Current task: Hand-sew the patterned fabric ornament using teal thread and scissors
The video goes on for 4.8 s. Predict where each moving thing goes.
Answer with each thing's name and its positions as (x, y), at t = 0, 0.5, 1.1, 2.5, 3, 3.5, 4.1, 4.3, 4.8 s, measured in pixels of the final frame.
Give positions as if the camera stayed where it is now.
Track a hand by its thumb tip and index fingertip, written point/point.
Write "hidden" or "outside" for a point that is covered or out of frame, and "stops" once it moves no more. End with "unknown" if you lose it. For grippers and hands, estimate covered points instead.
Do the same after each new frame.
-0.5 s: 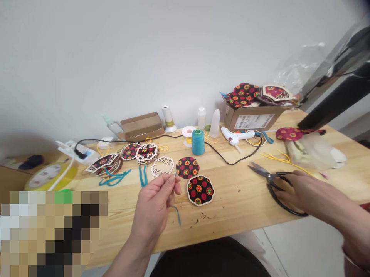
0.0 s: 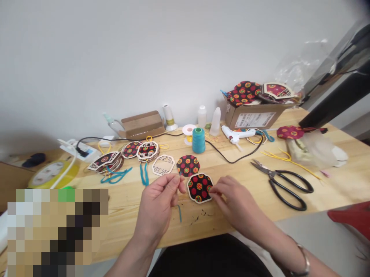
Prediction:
teal thread bundle: (179, 209) (179, 208) (180, 212) hidden hidden (196, 186) stops
left hand: (180, 176)/(183, 183) (180, 177)/(183, 183) (187, 178)/(191, 185) (195, 182)/(199, 186) (196, 181)/(196, 191) (198, 184)/(198, 192) (200, 190)/(202, 197) (202, 189)/(203, 200) (201, 186)/(206, 194)
right hand: (215, 191)/(212, 196) (208, 197)/(208, 201) (206, 187)/(204, 194) (197, 198)/(195, 201) (199, 196)/(195, 197) (201, 188)/(199, 194) (198, 190)/(196, 185) (200, 191)/(200, 191) (202, 182)/(205, 191)

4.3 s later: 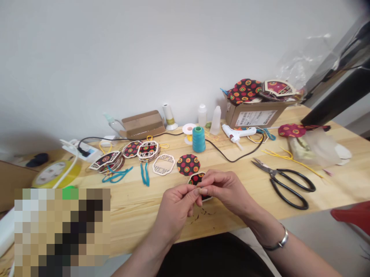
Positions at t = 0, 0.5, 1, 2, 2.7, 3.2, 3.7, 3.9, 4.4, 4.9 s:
teal thread bundle: (197, 185) (197, 185) (191, 181) (177, 171) (172, 168) (173, 171) (161, 166) (163, 170) (177, 171) (178, 171)
left hand: (202, 188)/(203, 199) (201, 185)/(206, 193) (203, 187)/(205, 192) (164, 164)/(168, 164) (148, 170)/(146, 175) (146, 168)/(145, 173) (165, 166)/(168, 164) (158, 167)/(160, 166) (156, 174)/(155, 174) (174, 171)/(175, 151)
right hand: (200, 190)/(200, 190) (201, 181)/(205, 190) (199, 178)/(201, 187) (184, 171)/(188, 181) (193, 159)/(197, 164) (196, 161)/(197, 170) (168, 174)/(170, 186) (183, 169)/(186, 176) (201, 152)/(205, 160) (192, 167)/(191, 176)

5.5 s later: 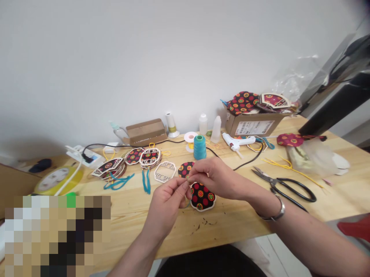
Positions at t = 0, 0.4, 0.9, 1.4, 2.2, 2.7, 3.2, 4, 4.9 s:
black-handled scissors: (280, 187) (280, 187) (280, 187) (280, 187) (280, 187) (280, 187) (280, 187) (255, 213) (216, 215)
teal thread bundle: (187, 182) (179, 182) (173, 217) (174, 225) (169, 233) (164, 228) (171, 223) (181, 226) (184, 228)
left hand: (190, 182)/(192, 189) (178, 182)/(180, 187) (174, 182)/(178, 185) (175, 190)/(178, 193) (167, 193)/(170, 194) (162, 190)/(164, 189) (172, 186)/(174, 186) (186, 191)/(188, 193) (188, 197)/(192, 199)
right hand: (193, 177)/(192, 185) (190, 157)/(185, 162) (191, 115)/(188, 118) (200, 63)/(195, 90) outside (258, 145)/(238, 137) (320, 176)/(317, 180) (250, 229)/(242, 207) (210, 233)/(218, 229)

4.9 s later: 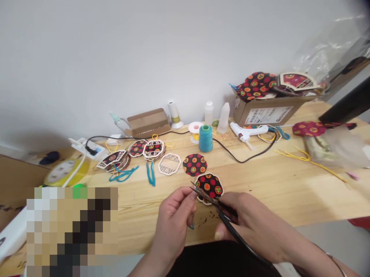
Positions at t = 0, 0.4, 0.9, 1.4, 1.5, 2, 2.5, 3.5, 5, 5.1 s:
black-handled scissors: (227, 212) (228, 211) (229, 211) (286, 194) (293, 189) (297, 191) stops
teal thread bundle: (190, 224) (191, 223) (191, 224) (180, 211) (181, 211) (188, 210) (190, 206) hidden (189, 221) (189, 221)
left hand: (194, 191)/(198, 193) (196, 192)/(200, 192) (196, 191)/(198, 191) (168, 175)/(183, 178) (163, 175)/(185, 178) (161, 182)/(191, 170) (168, 187)/(190, 171) (202, 196)/(207, 195) (194, 190)/(195, 191) (194, 189)/(195, 191)
right hand: (218, 229)/(226, 224) (219, 223)/(227, 227) (221, 227)/(230, 231) (279, 200)/(286, 202) (290, 195)/(295, 199) (211, 201)/(205, 188) (193, 199)/(195, 200) (199, 191)/(203, 199) (215, 181)/(216, 186) (216, 181)/(216, 186)

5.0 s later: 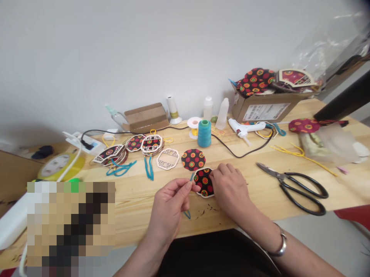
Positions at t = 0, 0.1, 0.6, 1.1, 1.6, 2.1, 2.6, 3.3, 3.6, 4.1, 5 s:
teal thread bundle: (187, 212) (187, 212) (189, 211) (193, 177) (195, 177) (195, 177) (197, 179) (194, 197) (195, 197) (191, 212) (222, 169)
left hand: (192, 183)/(193, 184) (192, 182)/(193, 184) (194, 179)/(194, 182) (197, 179)/(196, 180) (197, 180)/(198, 181) (197, 180)/(197, 183) (199, 182)/(199, 189) (198, 185)/(200, 187) (199, 188)/(201, 192) (202, 189)/(203, 198) (184, 179)/(180, 162)
right hand: (213, 175)/(214, 180) (213, 175)/(213, 180) (206, 175)/(207, 180) (199, 180)/(199, 186) (200, 181)/(199, 187) (203, 177)/(201, 182) (199, 180)/(200, 182) (200, 184)/(201, 183) (201, 188)/(197, 183) (203, 187)/(205, 189) (235, 166)/(238, 170)

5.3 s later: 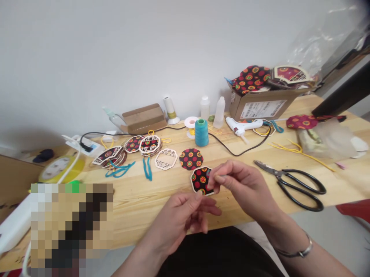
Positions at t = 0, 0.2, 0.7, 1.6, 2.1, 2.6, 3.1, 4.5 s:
teal thread bundle: (208, 189) (206, 208) (195, 202) (193, 214) (193, 214) (198, 188) (193, 203) (190, 227)
left hand: (202, 190)/(214, 204) (200, 188)/(211, 204) (200, 186)/(205, 193) (195, 184)/(200, 186) (191, 180)/(196, 177) (195, 197)/(207, 215) (198, 189)/(203, 196) (198, 190)/(200, 199)
right hand: (217, 177)/(218, 183) (208, 203)/(205, 213) (208, 229)/(200, 240) (205, 252)/(195, 264) (204, 252)/(196, 265) (209, 189)/(204, 196) (204, 231)/(191, 238) (202, 192)/(195, 190)

